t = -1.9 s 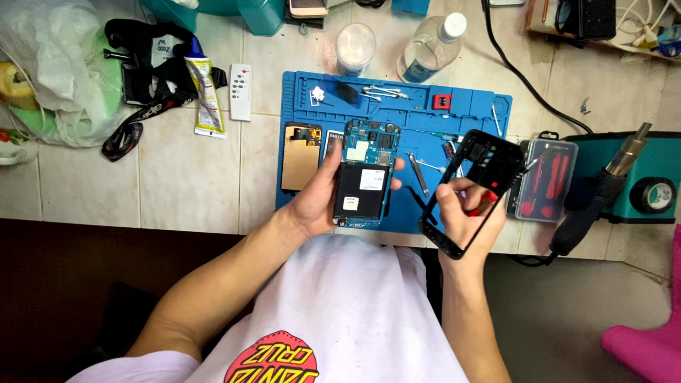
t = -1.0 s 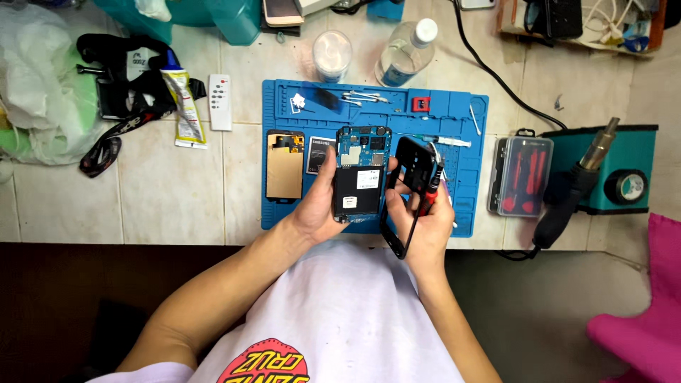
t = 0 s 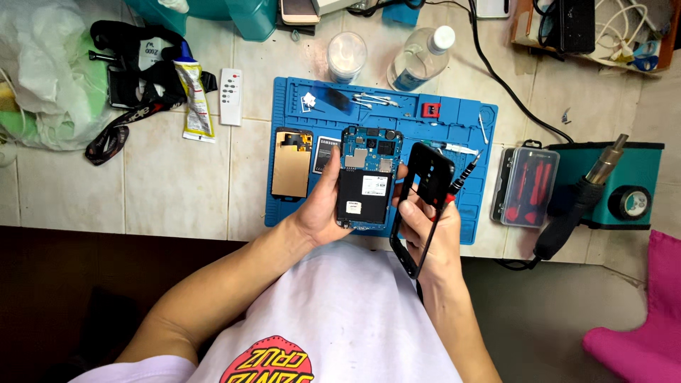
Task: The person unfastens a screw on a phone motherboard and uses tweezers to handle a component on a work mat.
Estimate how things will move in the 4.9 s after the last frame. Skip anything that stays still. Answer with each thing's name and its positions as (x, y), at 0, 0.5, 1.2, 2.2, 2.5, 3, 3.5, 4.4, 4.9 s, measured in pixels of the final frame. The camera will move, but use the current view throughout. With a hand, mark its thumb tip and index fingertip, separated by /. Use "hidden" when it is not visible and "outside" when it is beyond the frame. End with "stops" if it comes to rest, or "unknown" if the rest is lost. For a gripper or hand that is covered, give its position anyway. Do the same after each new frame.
phone body with exposed blue motherboard: (367, 178) (365, 177) (366, 188) stops
black phone midframe: (421, 207) (383, 190) (372, 198) stops
red and black screwdriver: (451, 195) (461, 199) (436, 192) (458, 213) (460, 217) stops
left hand: (335, 135)/(398, 157) (337, 144)/(399, 157) (340, 162)/(395, 173) (336, 164)/(388, 161) (337, 164)/(390, 162) (344, 164)/(392, 162) (340, 160)/(391, 161) (345, 165)/(391, 165) (341, 165)/(390, 166)
right hand: (399, 198)/(417, 199) (405, 204)/(437, 218) (395, 210)/(421, 220) (393, 212)/(431, 228) stops

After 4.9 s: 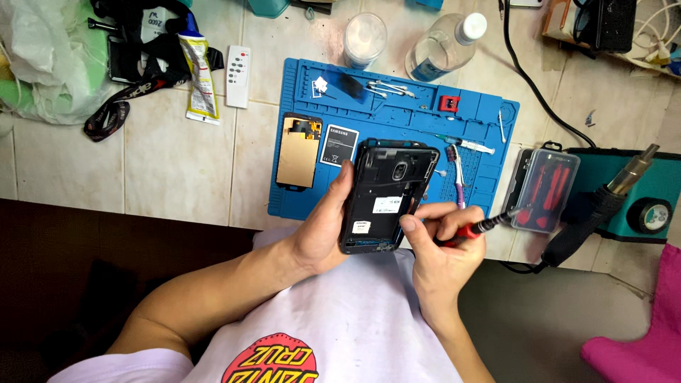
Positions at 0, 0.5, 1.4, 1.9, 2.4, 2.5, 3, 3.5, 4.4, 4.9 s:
phone body with exposed blue motherboard: (381, 195) (379, 196) (378, 185) (346, 177) (330, 171) (334, 170) (359, 183) (366, 185) (382, 193) (388, 187)
black phone midframe: (388, 200) (386, 205) (411, 228) (434, 212) (383, 188) (379, 188) (386, 194) (370, 149) stops
red and black screwdriver: (472, 230) (468, 231) (490, 235) (480, 218) (431, 198) (427, 198) (423, 198) (421, 197) (495, 212) (469, 192)
left hand: (354, 165)/(405, 167) (356, 166)/(406, 164) (343, 156)/(413, 177) (312, 133)/(373, 146) (299, 135)/(356, 138) (301, 138)/(358, 143) (351, 154)/(382, 138) (364, 157)/(392, 168) (386, 180)/(399, 146) (390, 171)/(400, 145)
right hand: (403, 213)/(441, 237) (402, 221)/(444, 236) (421, 249)/(463, 247) (460, 223)/(463, 232) (399, 197)/(418, 210) (395, 195)/(415, 207) (396, 199)/(413, 202) (413, 211)/(417, 197) (500, 224)/(529, 225) (483, 205)/(499, 202)

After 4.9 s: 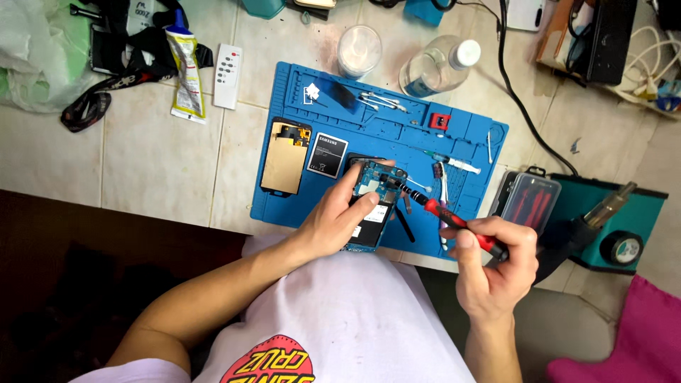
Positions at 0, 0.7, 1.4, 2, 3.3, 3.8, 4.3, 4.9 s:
red and black screwdriver: (452, 219) (461, 218) (456, 218) (449, 215) (438, 210) (443, 206) (437, 203) (438, 204)
left hand: (377, 190)/(390, 163) (387, 190)/(398, 157) (383, 196)/(396, 158) (375, 194)/(387, 158) (369, 190)/(382, 155) (364, 169)/(401, 152) (366, 165)/(396, 157) (367, 168)/(396, 162)
right hand: (464, 234)/(480, 232) (462, 228)/(491, 231) (454, 224)/(475, 228) (450, 225)/(477, 221) (440, 221)/(469, 211) (445, 219)/(468, 213) (433, 213)/(462, 207) (431, 209)/(446, 205)

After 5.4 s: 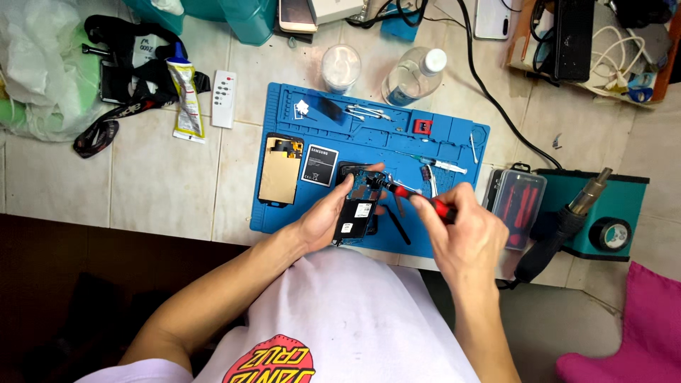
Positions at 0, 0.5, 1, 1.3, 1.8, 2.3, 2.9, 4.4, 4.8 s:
phone body with exposed blue motherboard: (359, 205) (358, 206) (359, 206) (358, 207) (358, 208) (357, 206) (356, 206) (323, 190) (318, 190)
red and black screwdriver: (421, 201) (419, 203) (421, 201) (420, 203) (420, 206) (422, 204) (421, 206) (397, 192) (421, 184)
left hand: (352, 174)/(381, 168) (353, 174)/(381, 167) (352, 174)/(382, 166) (352, 176)/(381, 168) (354, 178)/(381, 168) (353, 175)/(380, 168) (353, 176)/(379, 166) (303, 153)/(340, 145) (299, 155)/(336, 148)
right hand: (416, 203)/(442, 207) (418, 214)/(438, 206) (430, 202)/(448, 216) (419, 206)/(443, 214) (417, 214)/(437, 209) (417, 210)/(441, 211) (419, 210)/(438, 218) (382, 226)/(384, 209) (379, 205)/(390, 202)

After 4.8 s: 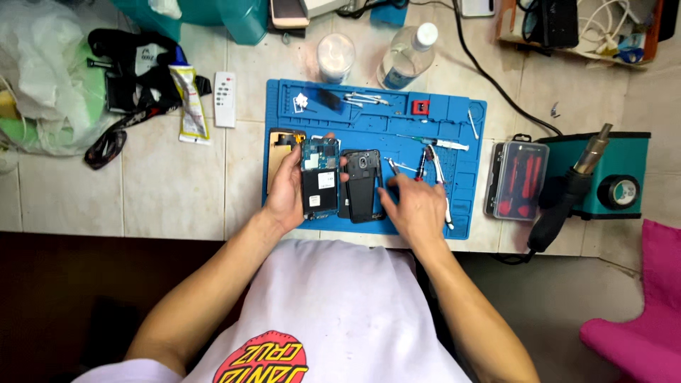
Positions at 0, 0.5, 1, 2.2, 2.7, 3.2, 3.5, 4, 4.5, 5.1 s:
phone body with exposed blue motherboard: (320, 179) (334, 174) (352, 180) (414, 192) (417, 191) (416, 181) (421, 180) (411, 189) (406, 185) (398, 183)
black phone midframe: (365, 186) (380, 186) (400, 181) (425, 202) (425, 200) (419, 184) (422, 180) (416, 189) (409, 186) (448, 184)
left hand: (299, 145)/(334, 137) (310, 136)/(352, 130) (328, 142)/(376, 147) (386, 157)/(429, 152) (380, 157)/(451, 179) (379, 142)/(447, 152) (391, 137)/(435, 128) (371, 140)/(441, 143) (373, 144)/(419, 135) (369, 138)/(420, 136)
right hand: (381, 191)/(391, 186) (375, 189)/(389, 193) (410, 189)/(430, 162) (454, 205)/(440, 193) (456, 203)/(441, 192) (442, 193)/(439, 170) (445, 188)/(457, 167) (432, 202)/(450, 176) (423, 193)/(438, 172) (473, 174)/(467, 163)

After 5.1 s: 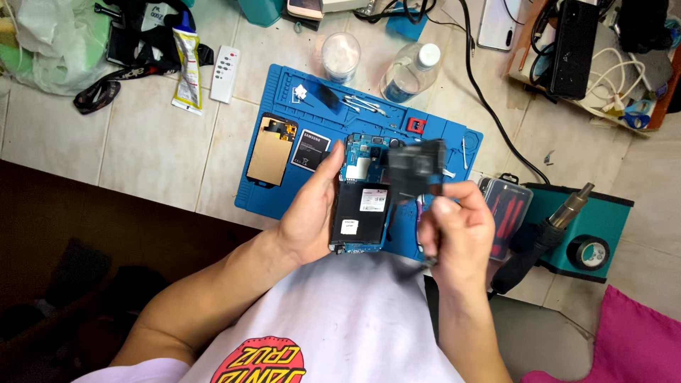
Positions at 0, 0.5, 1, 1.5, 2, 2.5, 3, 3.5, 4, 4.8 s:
phone body with exposed blue motherboard: (364, 195) (367, 192) (383, 160) (387, 161) (388, 159) (385, 163) (390, 170) (385, 167) (388, 161) (380, 157)
black phone midframe: (413, 207) (473, 213) (478, 205) (474, 207) (483, 207) (419, 173) (395, 169) (431, 162) (460, 163) (455, 163)
left hand: (344, 144)/(397, 154) (346, 136)/(402, 153) (354, 100)/(422, 122) (359, 100)/(436, 141) (365, 99)/(430, 130) (374, 118)/(421, 139) (380, 119)/(426, 141) (372, 119)/(417, 142) (369, 108)/(422, 131) (360, 103)/(418, 128)
right hand: (443, 202)/(441, 191) (459, 198)/(441, 183) (450, 192)/(434, 186) (446, 191)/(429, 189) (452, 192)/(439, 193) (429, 170)/(440, 164) (420, 171)/(430, 168) (452, 172)/(457, 163) (477, 171)/(483, 177) (475, 175)/(483, 178)

